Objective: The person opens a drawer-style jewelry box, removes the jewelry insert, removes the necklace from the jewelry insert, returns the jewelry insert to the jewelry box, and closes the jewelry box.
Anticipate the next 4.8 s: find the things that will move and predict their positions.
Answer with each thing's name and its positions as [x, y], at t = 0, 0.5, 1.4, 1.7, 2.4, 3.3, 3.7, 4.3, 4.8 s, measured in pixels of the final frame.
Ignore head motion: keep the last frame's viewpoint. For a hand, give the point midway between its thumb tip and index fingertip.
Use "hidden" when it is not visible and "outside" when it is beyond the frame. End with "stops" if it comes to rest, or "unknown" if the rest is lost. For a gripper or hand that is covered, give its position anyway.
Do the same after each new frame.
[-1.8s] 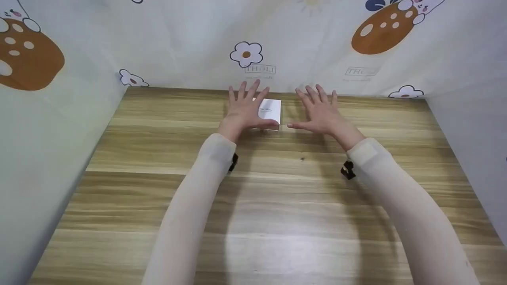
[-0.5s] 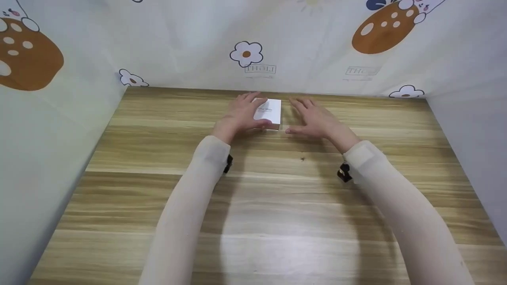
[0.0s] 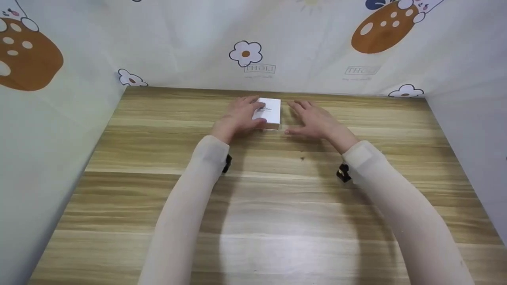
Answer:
white jewelry box sleeve: [267, 112] [264, 116] [263, 123] [263, 129] [265, 135] [264, 129] stops
orange jewelry box drawer: hidden [266, 131] [269, 136] [275, 142] [280, 140] hidden hidden hidden hidden
left hand: [262, 115] [257, 117] [252, 124] [251, 128] [271, 137] [265, 134] stops
right hand: [284, 119] [283, 120] [285, 123] [284, 126] [284, 128] [282, 130] stops

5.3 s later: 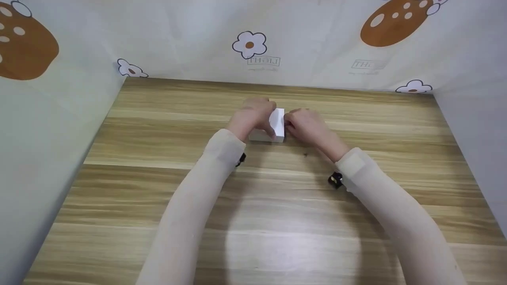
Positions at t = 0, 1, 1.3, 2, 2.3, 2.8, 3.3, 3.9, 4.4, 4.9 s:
right hand: [286, 128] [290, 128] [290, 129] [291, 129] [291, 129] [292, 130] [294, 129] stops

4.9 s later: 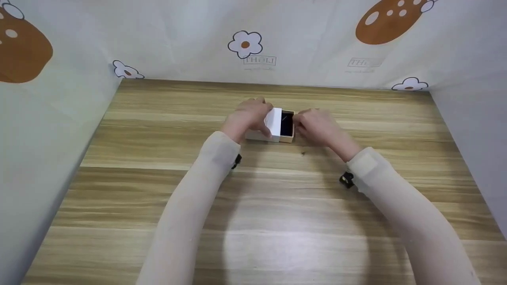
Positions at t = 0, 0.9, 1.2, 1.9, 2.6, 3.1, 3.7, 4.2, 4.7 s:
right hand: [295, 129] [300, 129] [302, 130] [304, 131] [306, 132] [309, 132] [309, 132] [309, 129] [309, 123]

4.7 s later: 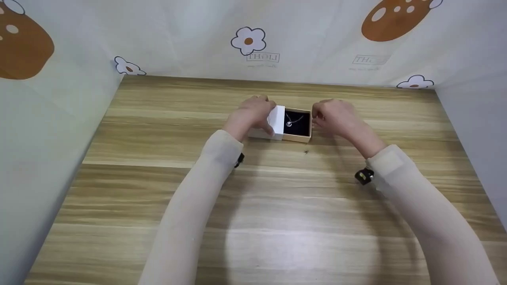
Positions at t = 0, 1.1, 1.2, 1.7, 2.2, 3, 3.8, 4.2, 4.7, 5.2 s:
right hand: [312, 121] [295, 122] [294, 122] [290, 122] [289, 123] [291, 121] [293, 116] [302, 110] stops

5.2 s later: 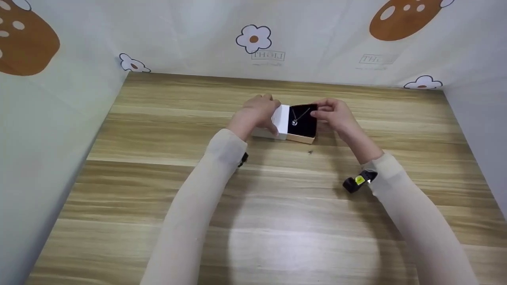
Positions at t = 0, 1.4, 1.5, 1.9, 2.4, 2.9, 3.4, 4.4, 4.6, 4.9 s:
black foam jewelry insert: [303, 120] [305, 105] [306, 104] [308, 98] [304, 95] [299, 95] [296, 98] [295, 100] [295, 100] [294, 96]
silver pendant necklace: [295, 122] [299, 107] [299, 106] [302, 101] [298, 99] [294, 100] [291, 103] stops
left hand: [275, 124] [276, 122] [277, 121] [276, 107] [276, 89] [280, 95] [280, 98] [279, 101] [279, 100] [278, 96]
right hand: [309, 113] [315, 97] [316, 95] [319, 90] [317, 86] [312, 86] [308, 88] [312, 88] [315, 87] [319, 80]

